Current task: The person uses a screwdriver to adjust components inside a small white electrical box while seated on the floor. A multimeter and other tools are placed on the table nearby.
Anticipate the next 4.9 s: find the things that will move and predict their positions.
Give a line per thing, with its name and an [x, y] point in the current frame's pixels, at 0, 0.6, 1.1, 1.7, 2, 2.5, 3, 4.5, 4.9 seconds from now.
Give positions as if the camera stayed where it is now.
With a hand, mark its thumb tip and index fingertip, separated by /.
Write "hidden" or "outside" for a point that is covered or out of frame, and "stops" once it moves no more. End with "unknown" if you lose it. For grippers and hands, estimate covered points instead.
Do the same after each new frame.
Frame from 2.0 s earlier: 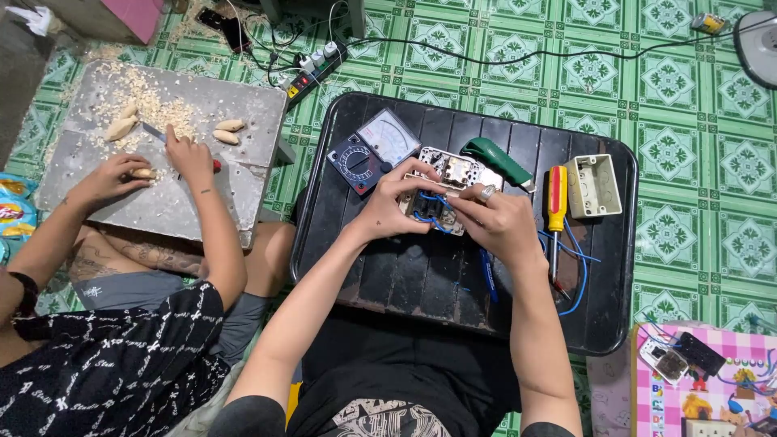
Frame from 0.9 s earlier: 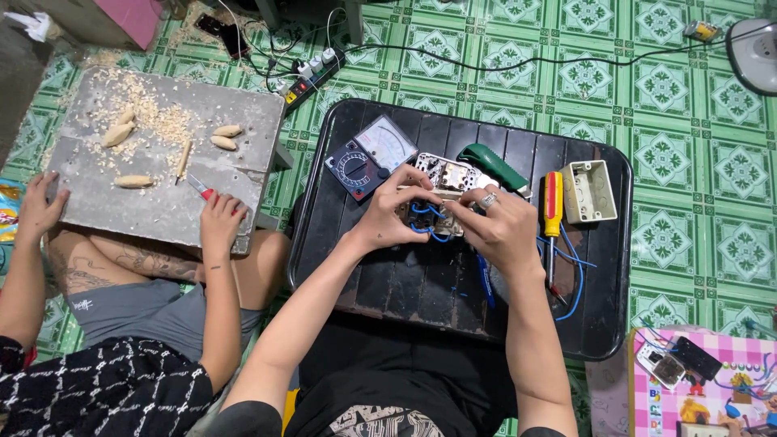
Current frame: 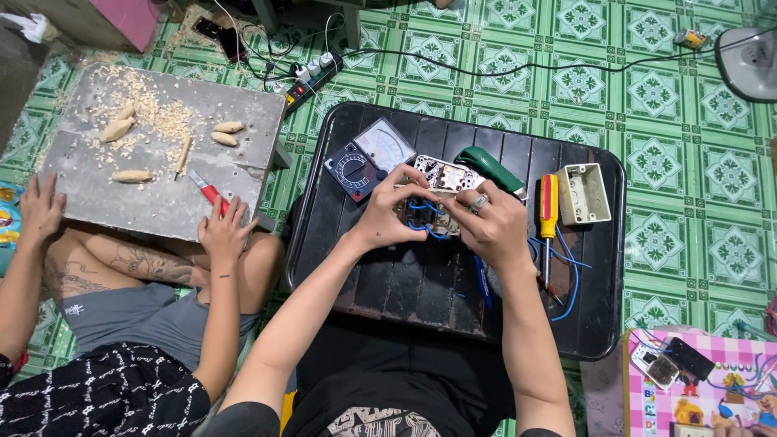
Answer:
right hand: [449, 199]/[453, 208] [448, 200]/[450, 206] [445, 198]/[452, 205] [445, 199]/[447, 206] [440, 199]/[443, 203] stops

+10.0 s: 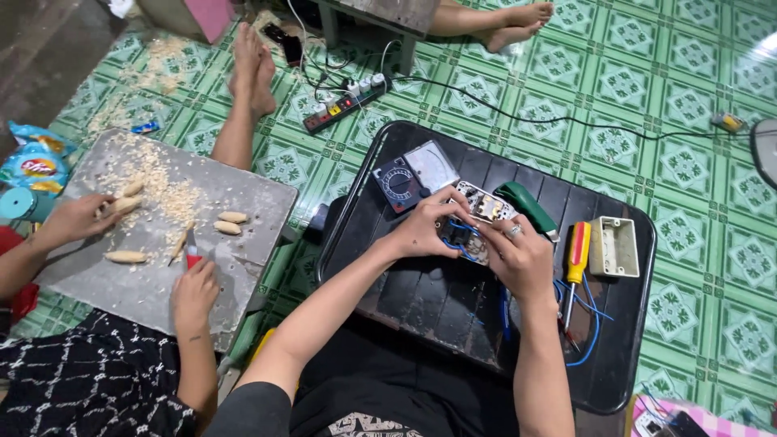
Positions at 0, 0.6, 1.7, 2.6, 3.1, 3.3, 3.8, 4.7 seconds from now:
left hand: [466, 249]/[472, 222] [469, 246]/[471, 220] [465, 248]/[470, 223] [464, 246]/[470, 221] [461, 250]/[471, 226] [463, 247]/[472, 222] [469, 240]/[468, 206] [473, 246]/[477, 213]
right hand: [484, 226]/[480, 227] [486, 220]/[482, 225] [484, 220]/[484, 224] [484, 222]/[484, 229] [480, 227]/[478, 233] [488, 230]/[486, 231] [500, 228]/[497, 229] [512, 232]/[531, 214]

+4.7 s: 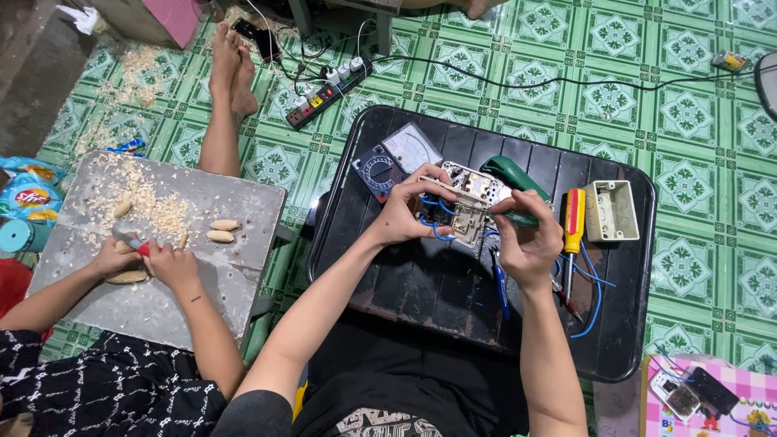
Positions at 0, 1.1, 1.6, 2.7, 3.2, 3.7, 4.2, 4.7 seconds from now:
small green screwdriver: [512, 217] [504, 215] [504, 212] [506, 213] [509, 213] [511, 212] [506, 216] [533, 213]
right hand: [496, 213]/[514, 192] [488, 212]/[493, 202] [488, 214]/[487, 207] [490, 203]/[489, 213] [490, 210]/[495, 204] [492, 206]/[493, 212] [484, 208]/[484, 212] [519, 211]/[519, 211]

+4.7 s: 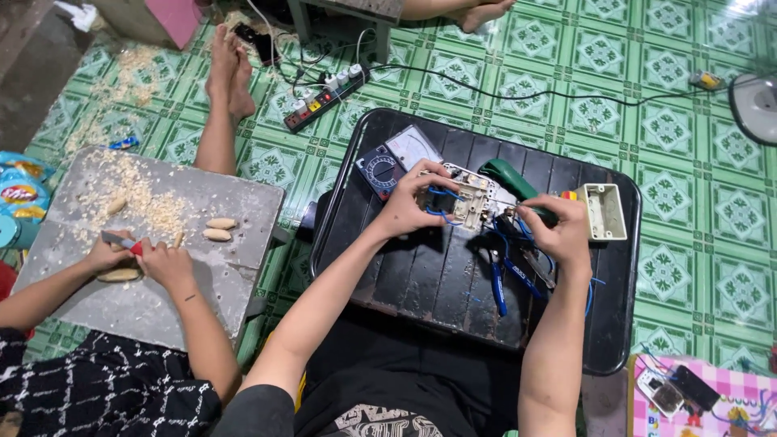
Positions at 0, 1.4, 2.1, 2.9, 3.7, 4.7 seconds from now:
white electrical outlet with blue wires: [456, 203] [464, 245] [466, 241] [459, 239] stops
small green screwdriver: [532, 210] [538, 195] [526, 189] [517, 190] [522, 193] [456, 279]
left hand: [454, 222]/[457, 188] [452, 255]/[463, 232] [464, 255]/[469, 222] [457, 237]/[458, 235] [464, 234]/[465, 232] [460, 223]/[461, 219]
right hand: [519, 208]/[519, 208] [524, 185]/[530, 184] [516, 184]/[524, 180] [511, 187]/[519, 183] [511, 187]/[520, 186] [459, 269]/[475, 258]

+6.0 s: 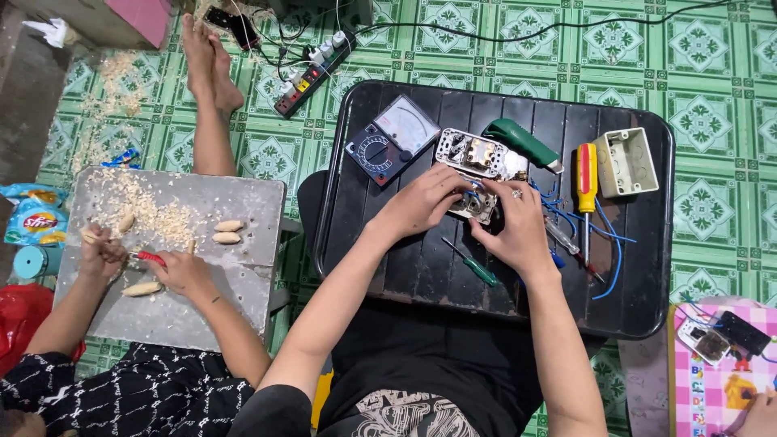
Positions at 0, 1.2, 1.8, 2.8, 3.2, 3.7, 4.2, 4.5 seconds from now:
left hand: [461, 192]/[467, 193] [467, 194]/[469, 183] [459, 191]/[468, 175] [464, 190]/[474, 196] [467, 192]/[477, 198] [463, 188]/[474, 196] [467, 193]/[466, 193] [460, 200]/[462, 197]
right hand: [475, 219]/[486, 181] [477, 196]/[479, 200] [471, 218]/[488, 201] [477, 214]/[489, 193] [476, 214]/[488, 193] [474, 215]/[486, 192] [470, 215]/[481, 201] [472, 215]/[480, 206]

